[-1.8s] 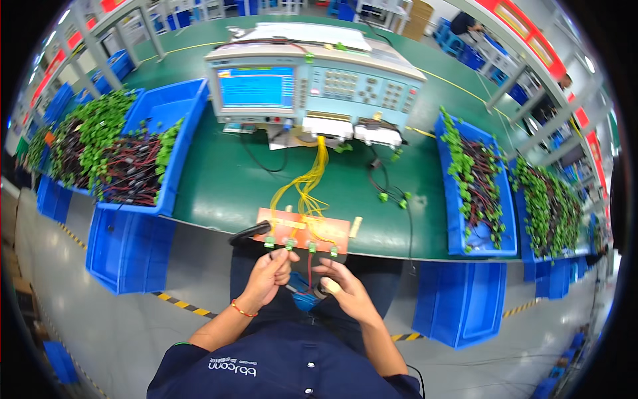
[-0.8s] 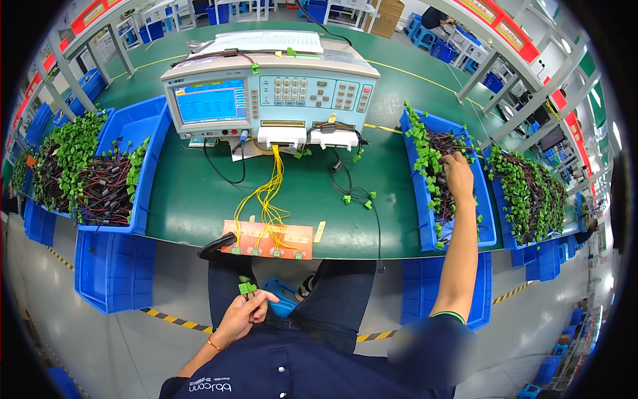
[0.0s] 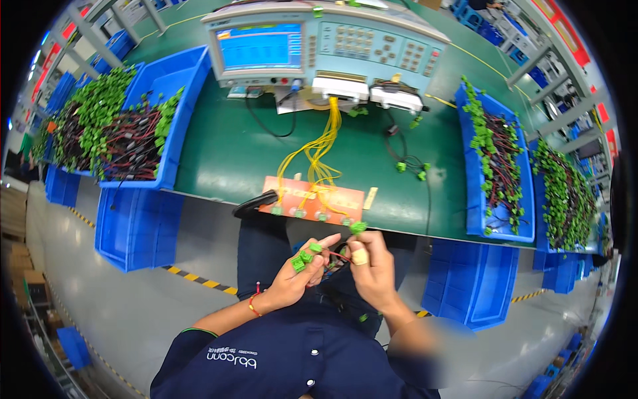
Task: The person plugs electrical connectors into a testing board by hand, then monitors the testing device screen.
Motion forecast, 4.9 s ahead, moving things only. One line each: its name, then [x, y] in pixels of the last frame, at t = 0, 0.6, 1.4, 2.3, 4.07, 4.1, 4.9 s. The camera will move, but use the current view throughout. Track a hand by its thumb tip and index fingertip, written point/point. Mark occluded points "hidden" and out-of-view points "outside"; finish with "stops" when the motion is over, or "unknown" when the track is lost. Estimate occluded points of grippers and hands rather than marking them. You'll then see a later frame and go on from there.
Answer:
red and black wire harness with green connectors: [301, 263] [273, 240] [272, 261] [262, 238] [271, 258] stops
red and black wire harness with green connectors: [337, 253] [315, 257] [301, 244] [292, 232] [307, 248] [309, 249] [304, 241]
left hand: [322, 255]/[337, 242] [291, 231]/[300, 236] [286, 243]/[295, 236] [273, 222]/[283, 226] [289, 244]/[299, 253] [291, 244]/[302, 252] [288, 248]/[300, 252]
right hand: [354, 246]/[354, 242] [328, 254]/[328, 253] [316, 248]/[314, 251] [338, 208]/[331, 205] [328, 247]/[325, 238] [328, 247]/[327, 239] [324, 231]/[311, 242]

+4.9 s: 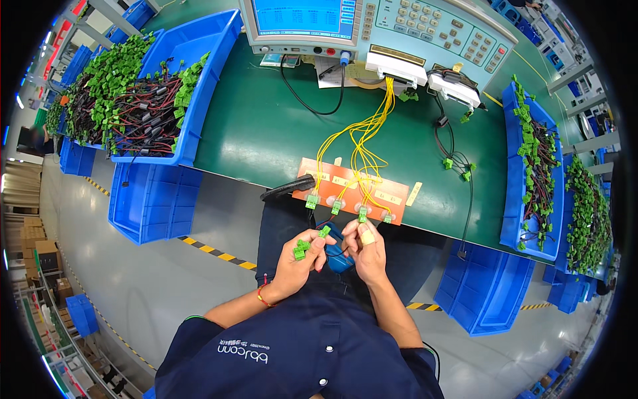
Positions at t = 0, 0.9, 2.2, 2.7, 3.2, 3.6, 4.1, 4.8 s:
red and black wire harness with green connectors: [300, 250] [311, 261] [283, 226] [308, 220] [305, 261] [287, 249] [288, 254] [299, 252]
red and black wire harness with green connectors: [339, 231] [350, 244] [342, 234] [345, 242] [346, 276] [329, 283] [303, 251] [311, 245]
red and black wire harness with green connectors: hidden hidden hidden hidden hidden hidden [533, 191] [550, 233]
left hand: [321, 238]/[333, 243] [332, 249]/[339, 245] [303, 210]/[317, 207] [328, 213]/[342, 221] [332, 258]/[340, 270] [309, 246]/[325, 260] [318, 254]/[328, 253] [329, 248]/[342, 250]
right hand: [361, 222]/[345, 232] [378, 233]/[367, 225] [390, 285]/[369, 281] [374, 245]/[365, 235] [373, 246]/[361, 254] [465, 266]/[466, 254] [533, 202]/[532, 191] [566, 219]/[560, 218]

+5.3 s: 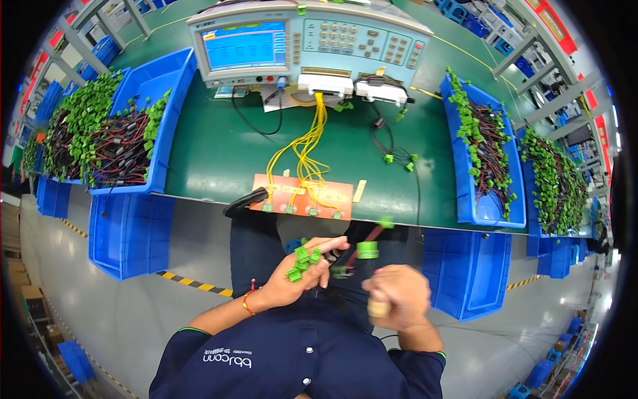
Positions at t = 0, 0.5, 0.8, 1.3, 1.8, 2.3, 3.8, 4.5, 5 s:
red and black wire harness with green connectors: [295, 274] [263, 264] [272, 274] [252, 244] [250, 236] [274, 250] [271, 287] [282, 288] [274, 274]
red and black wire harness with green connectors: [307, 260] [275, 250] [284, 266] [257, 231] [253, 224] [278, 241] [282, 281] [292, 281] [280, 265]
red and black wire harness with green connectors: [359, 257] [307, 255] [300, 276] [286, 238] [282, 241] [293, 242] [296, 253] [305, 254] [303, 251]
left hand: [328, 260]/[342, 236] [288, 249]/[305, 252] [294, 270]/[305, 281] [267, 227]/[279, 236] [265, 220]/[277, 224] [293, 246]/[299, 236] [293, 286]/[304, 282] [306, 287]/[314, 291] [299, 268]/[310, 272]
right hand: [367, 290]/[369, 283] [328, 243]/[317, 245] [289, 255]/[283, 262] [304, 245]/[293, 241] [294, 227]/[285, 227] [314, 239]/[309, 242] [318, 222]/[299, 232] [339, 233]/[324, 238] [329, 283]/[318, 268]

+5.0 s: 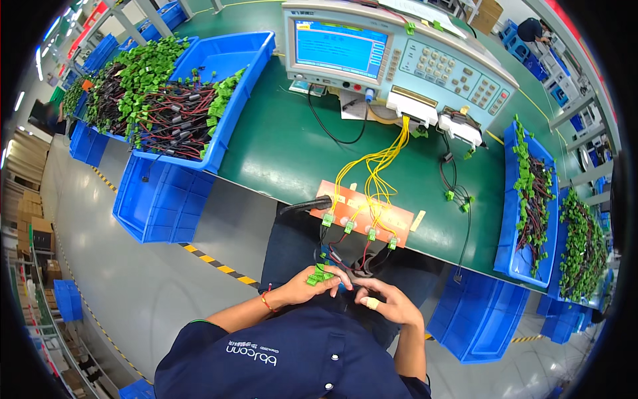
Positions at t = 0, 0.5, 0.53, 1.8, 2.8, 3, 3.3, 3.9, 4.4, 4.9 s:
red and black wire harness with green connectors: [313, 280] [291, 254] [283, 250] [140, 247] hidden hidden hidden hidden hidden hidden
red and black wire harness with green connectors: [322, 273] [295, 245] [287, 239] [154, 226] hidden hidden hidden hidden hidden hidden
red and black wire harness with green connectors: [347, 264] [350, 261] [350, 261] [186, 244] hidden hidden hidden hidden hidden hidden
red and black wire harness with green connectors: hidden hidden hidden hidden hidden [533, 168] [565, 200] [416, 264] [348, 263] [320, 255]
long black cable with green connectors: [460, 199] [460, 199] [460, 199] [460, 199] [460, 199] [460, 199] [460, 199] [452, 208] [439, 209] [441, 208]
left hand: [340, 280]/[349, 286] [310, 245]/[321, 242] [305, 241]/[317, 237] [156, 239]/[176, 235] [208, 142]/[200, 118] [215, 171]/[210, 148] [233, 191]/[235, 174] [402, 307]/[415, 260] [321, 230]/[336, 246] [314, 220]/[325, 243]
right hand: [363, 301]/[355, 283] [385, 289]/[370, 286] [387, 288]/[373, 286] [339, 318]/[328, 306] [529, 187]/[537, 164] [528, 174]/[529, 158] [583, 202]/[580, 194] [430, 257]/[418, 248] [366, 282]/[354, 274] [330, 251]/[324, 250]

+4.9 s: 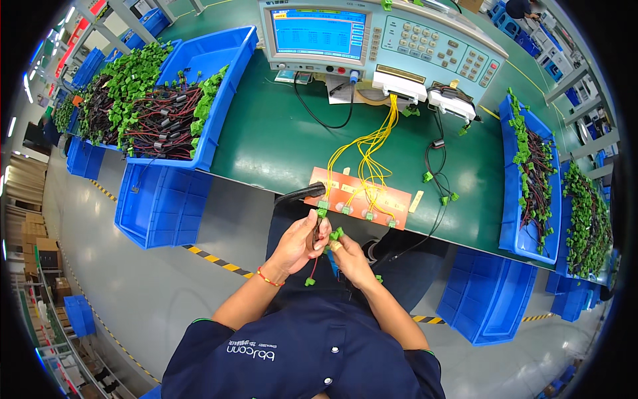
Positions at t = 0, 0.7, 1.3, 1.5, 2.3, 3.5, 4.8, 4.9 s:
red and black wire harness with green connectors: [320, 244] [325, 248] [333, 257] [334, 239] [330, 233] [331, 242] [326, 260] [326, 264]
left hand: [310, 209]/[323, 231] [318, 210]/[332, 225] [323, 239]/[326, 236] [328, 254]/[331, 235] [329, 240]/[329, 227] [341, 255]/[343, 238] [334, 275]/[334, 274] [333, 276]/[335, 273]
right hand: [330, 239]/[324, 239] [317, 262]/[327, 250] [350, 273]/[343, 258] [347, 236]/[340, 233] [336, 227]/[342, 234] [348, 229]/[340, 233] [372, 247]/[360, 240] [376, 247]/[365, 242]

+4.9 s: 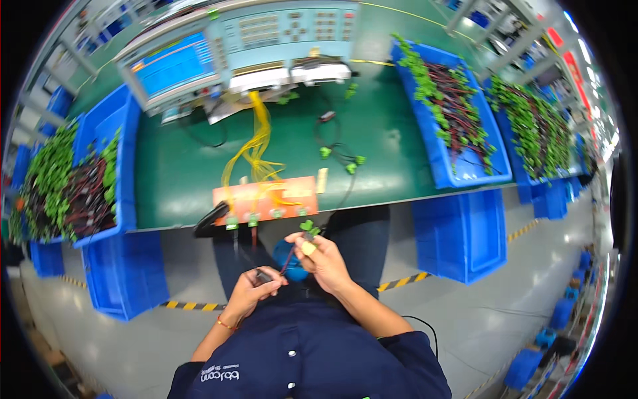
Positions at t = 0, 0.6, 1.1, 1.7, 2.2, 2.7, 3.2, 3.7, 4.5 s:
red and black wire harness with green connectors: [264, 274] [270, 250] [280, 243] [288, 255] [285, 250] [275, 249] stops
long black cable with green connectors: [345, 160] [319, 163] [322, 163] [321, 163] [322, 163] [319, 163] [337, 162] [358, 151] [358, 151]
left hand: [277, 283]/[278, 279] [296, 253]/[295, 236] [284, 235]/[293, 228] [283, 227]/[293, 225] [282, 256]/[277, 237] [253, 266]/[237, 258] [275, 269]/[274, 264] [288, 270]/[300, 273] [283, 268]/[301, 272]
right hand: [300, 240]/[289, 240] [295, 252]/[291, 260] [302, 239]/[296, 251] [314, 231]/[298, 243] [310, 224]/[302, 238] [352, 201]/[314, 224] [365, 190]/[368, 173] [377, 236]/[376, 239] [304, 243]/[298, 240]

